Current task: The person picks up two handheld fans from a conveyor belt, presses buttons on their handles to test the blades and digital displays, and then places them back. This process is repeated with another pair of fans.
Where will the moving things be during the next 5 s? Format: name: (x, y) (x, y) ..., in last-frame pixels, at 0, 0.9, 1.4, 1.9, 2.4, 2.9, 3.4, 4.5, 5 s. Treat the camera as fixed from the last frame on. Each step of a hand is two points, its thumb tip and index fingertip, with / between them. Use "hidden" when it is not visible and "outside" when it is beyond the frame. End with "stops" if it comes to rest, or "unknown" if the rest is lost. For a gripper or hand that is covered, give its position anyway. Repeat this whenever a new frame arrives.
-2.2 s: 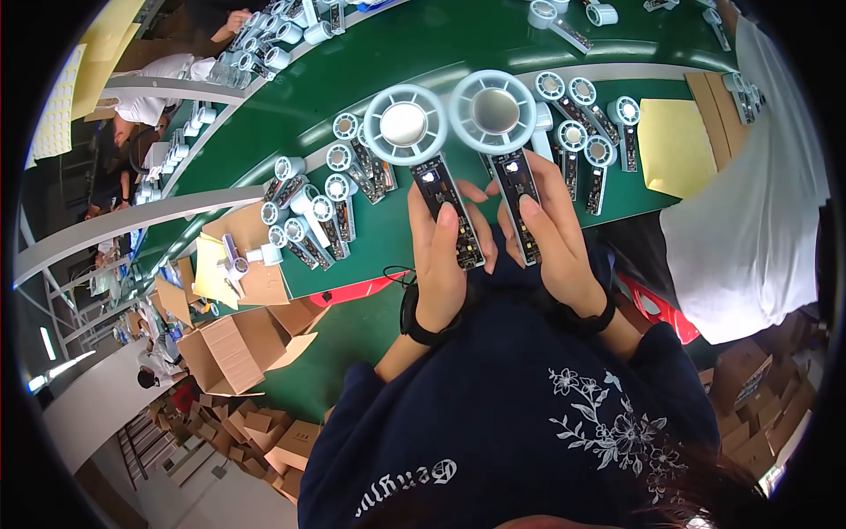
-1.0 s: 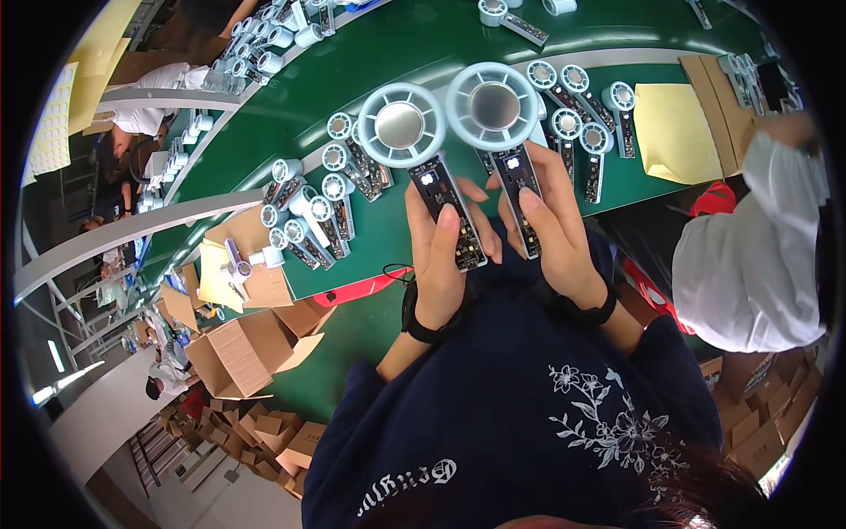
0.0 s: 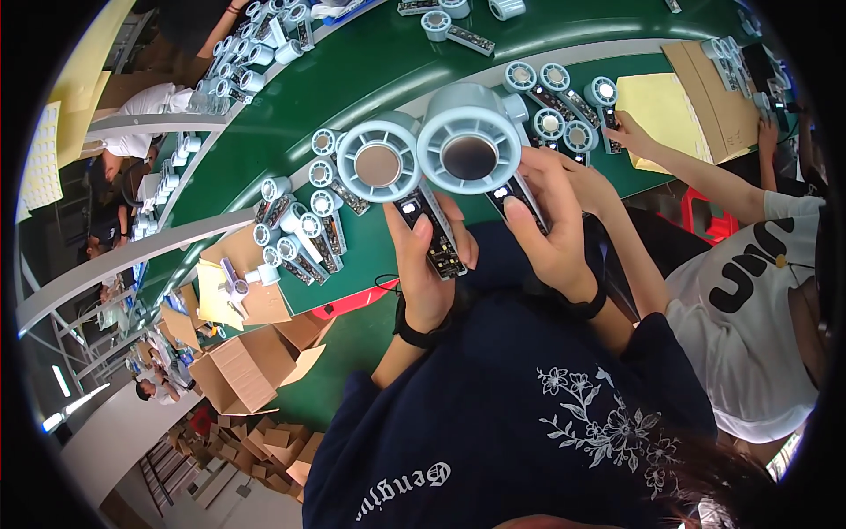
light blue handheld fan: (399, 190) (439, 157) (470, 117) (576, 144) (558, 145) stops
light blue handheld fan: (489, 169) (583, 135) (600, 95) (581, 104) hidden hidden hidden (580, 97) (580, 97)
light blue handheld fan: (452, 32) (452, 32) (452, 32) (452, 32) (452, 32) (346, 56) (320, 49) (328, 156) (382, 167)
light blue handheld fan: (505, 8) (505, 8) (505, 8) (505, 8) (505, 8) (352, 5) (399, 22) (463, 83) (498, 137)
left hand: (421, 219)/(414, 176) (447, 176)/(451, 146) (474, 130)/(484, 130) (577, 149)/(568, 153) (403, 96)/(400, 98) (398, 94)/(386, 102) (364, 82)/(368, 81) (438, 193)/(417, 163) (411, 207)/(418, 164)
right hand: (506, 205)/(507, 150) (577, 167)/(587, 125) (600, 112)/(605, 91) (582, 120)/(591, 108) (486, 37)/(490, 24) (418, 44)/(419, 20) (441, 18)/(435, 15) (486, 141)/(471, 136) (492, 202)/(476, 176)

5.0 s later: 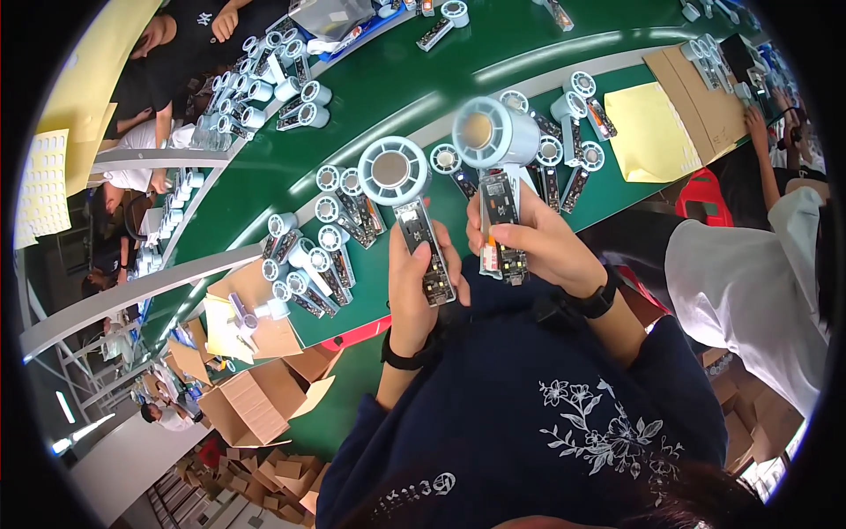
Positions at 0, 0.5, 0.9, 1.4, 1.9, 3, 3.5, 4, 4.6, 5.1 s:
light blue handheld fan: (407, 209) (407, 216) (417, 217) (420, 221) (420, 219) (423, 216) (425, 221) (429, 225) (435, 215) (453, 194)
light blue handheld fan: (498, 179) (501, 183) (494, 192) (497, 199) (494, 196) (494, 195) (494, 198) (497, 201) (501, 192) (511, 177)
left hand: (421, 239)/(423, 199) (424, 253)/(423, 200) (437, 255)/(431, 204) (442, 258)/(434, 207) (440, 255)/(437, 209) (441, 248)/(438, 202) (432, 239)/(443, 207) (438, 243)/(448, 210) (443, 234)/(453, 203) (460, 212)/(465, 201)
right hand: (493, 230)/(478, 207) (501, 237)/(481, 206) (494, 254)/(473, 203) (494, 262)/(475, 208) (492, 257)/(473, 211) (493, 253)/(473, 204) (498, 235)/(475, 216) (498, 235)/(483, 230) (501, 222)/(490, 231) (511, 201)/(501, 216)

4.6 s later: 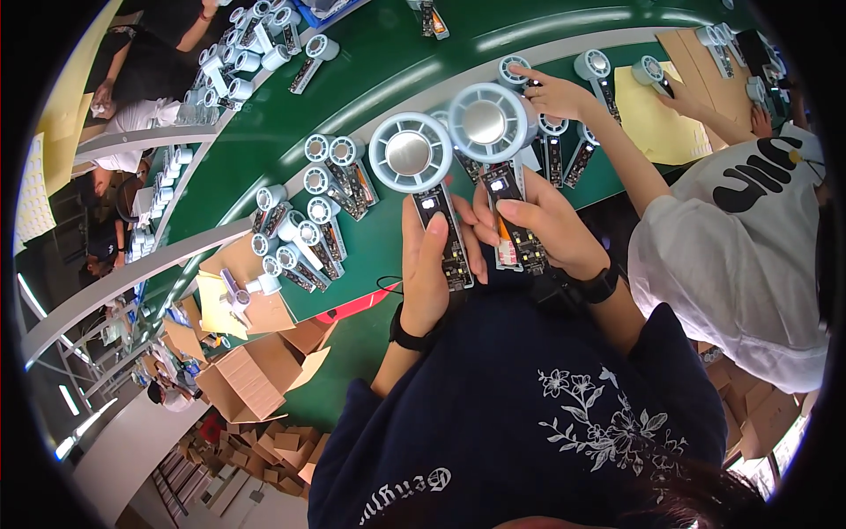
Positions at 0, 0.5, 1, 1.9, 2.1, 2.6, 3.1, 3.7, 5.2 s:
light blue handheld fan: (426, 193) (446, 170) (552, 98) (534, 88) stops
light blue handheld fan: (501, 168) (513, 151) (584, 105) stops
light blue handheld fan: (313, 60) (313, 60) (313, 60) (271, 92) (268, 95) (267, 91) (236, 177) (247, 338) (422, 220)
light blue handheld fan: (430, 16) (430, 16) (430, 16) (338, 25) (334, 25) (291, 3) (304, 112) (244, 385) (561, 161)
left hand: (435, 214)/(447, 178) (455, 188)/(461, 175) (567, 111)/(552, 116) (279, 121)/(266, 107) (281, 121)/(278, 116) (301, 134)/(312, 134) (364, 202)/(368, 163) (386, 256)/(381, 196) (408, 220)/(431, 194)
right hand: (501, 202)/(487, 210) (512, 178)/(500, 194) (581, 109)/(578, 113) (376, 66)/(399, 50) (379, 70)/(391, 60) (399, 77)/(384, 75) (483, 168)/(441, 162) (491, 182)/(447, 170) (504, 199)/(459, 180)

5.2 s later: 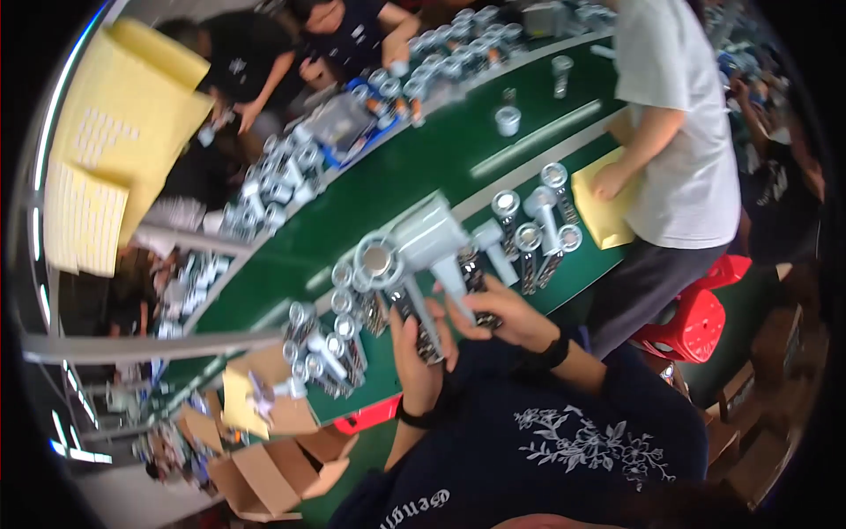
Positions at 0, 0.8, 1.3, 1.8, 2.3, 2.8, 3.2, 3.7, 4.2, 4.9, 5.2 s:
light blue handheld fan: (397, 288) (387, 300) (393, 298) (390, 304) (392, 312) (388, 312) (393, 308) (410, 274) (506, 217) (521, 210) (521, 210)
light blue handheld fan: (443, 254) (435, 262) (438, 260) (436, 268) (438, 270) (433, 270) (435, 265) (502, 222) (541, 198) hidden hidden
light blue handheld fan: (508, 115) (508, 115) (508, 115) (508, 115) (508, 115) (508, 115) (508, 115) (508, 115) (508, 115) (393, 182) (376, 188)
light blue handheld fan: (560, 73) (560, 73) (560, 73) (560, 73) (560, 73) (560, 73) (560, 73) (560, 73) (560, 73) (481, 134) (486, 137)
left hand: (405, 318)/(421, 302) (399, 329)/(403, 299) (406, 326)/(400, 295) (398, 324)/(408, 303) (401, 327)/(405, 309) (399, 327)/(404, 303) (403, 321)/(409, 298) (413, 288)/(425, 276) (501, 218)/(508, 234) (405, 199)/(376, 195) (374, 193)/(362, 193)
right hand: (466, 297)/(438, 290) (458, 299)/(428, 298) (463, 293)/(428, 296) (462, 301)/(429, 302) (463, 284)/(431, 306) (459, 282)/(428, 307) (460, 277)/(429, 300) unknown

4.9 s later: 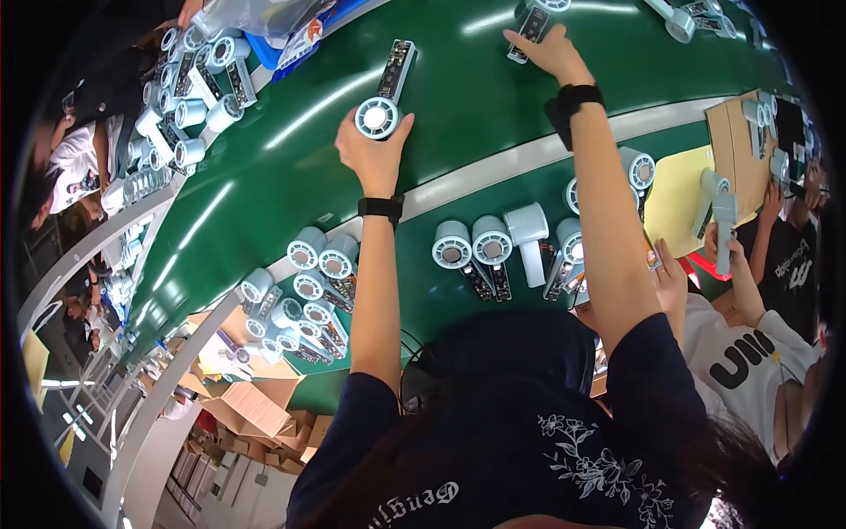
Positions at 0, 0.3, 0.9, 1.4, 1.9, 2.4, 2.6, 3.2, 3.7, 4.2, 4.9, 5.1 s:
light blue handheld fan: (386, 97) (350, 139) (392, 286) (369, 402) outside outside outside outside outside outside outside outside
light blue handheld fan: (535, 21) (526, 47) (446, 484) outside outside outside outside outside outside outside outside outside
left hand: (403, 118)/(352, 107) (355, 137)/(328, 120) (391, 243)/(402, 229) (376, 338)/(398, 308) (412, 446)/(421, 400) (419, 450)/(431, 417) (428, 459)/(434, 431) (444, 446)/(464, 404) (438, 449)/(433, 397) (440, 465)/(430, 411) (428, 462)/(428, 404) (428, 457)/(434, 404)
right hand: (510, 37)/(543, 42) (533, 49)/(551, 51) (503, 323)/(501, 297) (480, 354)/(478, 329) (511, 413)/(478, 390) (518, 444)/(493, 412) (518, 449)/(494, 426) (524, 450)/(511, 417) (508, 436)/(489, 405) (506, 453)/(484, 417) (498, 445)/(479, 408) (503, 447)/(481, 415)

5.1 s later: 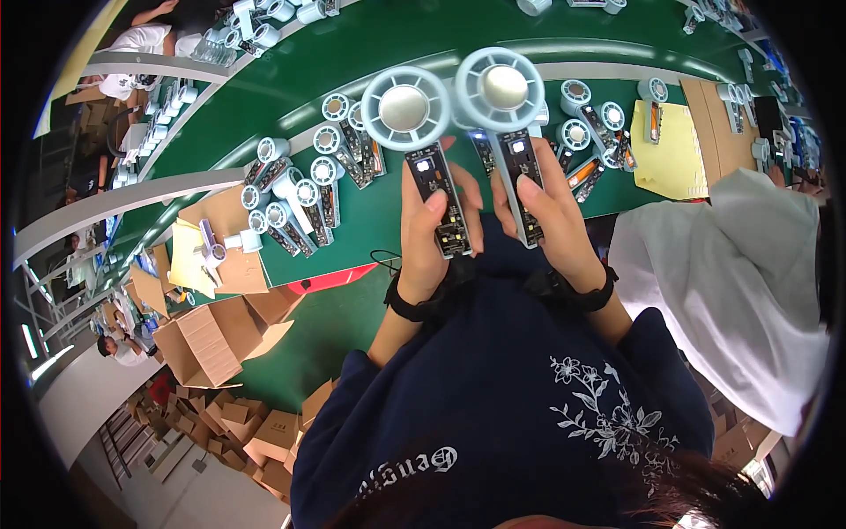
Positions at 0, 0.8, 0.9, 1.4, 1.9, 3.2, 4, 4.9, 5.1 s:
light blue handheld fan: (422, 153) (420, 162) (420, 161) (416, 163) (414, 158) (514, 98) (549, 109) (562, 108) (562, 108)
light blue handheld fan: (510, 136) (507, 149) (504, 149) (497, 153) (497, 151) (634, 151) (603, 146) stops
light blue handheld fan: (533, 5) (533, 5) (533, 5) (533, 5) (533, 5) (533, 5) (533, 5) outside (388, 3)
light blue handheld fan: hidden (679, 10) (679, 10) (679, 10) (679, 10) (679, 10) (679, 10) outside outside
left hand: (428, 184)/(445, 135) (425, 180)/(447, 152) (423, 180)/(447, 152) (422, 181)/(443, 156) (421, 177)/(440, 153) (546, 122)/(537, 94) (575, 122)/(573, 155) (352, 45)/(365, 27) (357, 55)/(358, 40)
right hand: (526, 173)/(496, 144) (519, 173)/(495, 149) (515, 175)/(494, 155) (508, 181)/(499, 171) (508, 178)/(494, 164) (620, 175)/(625, 165) (628, 105)/(628, 96) (609, 9)/(648, 43) (615, 14)/(655, 36)

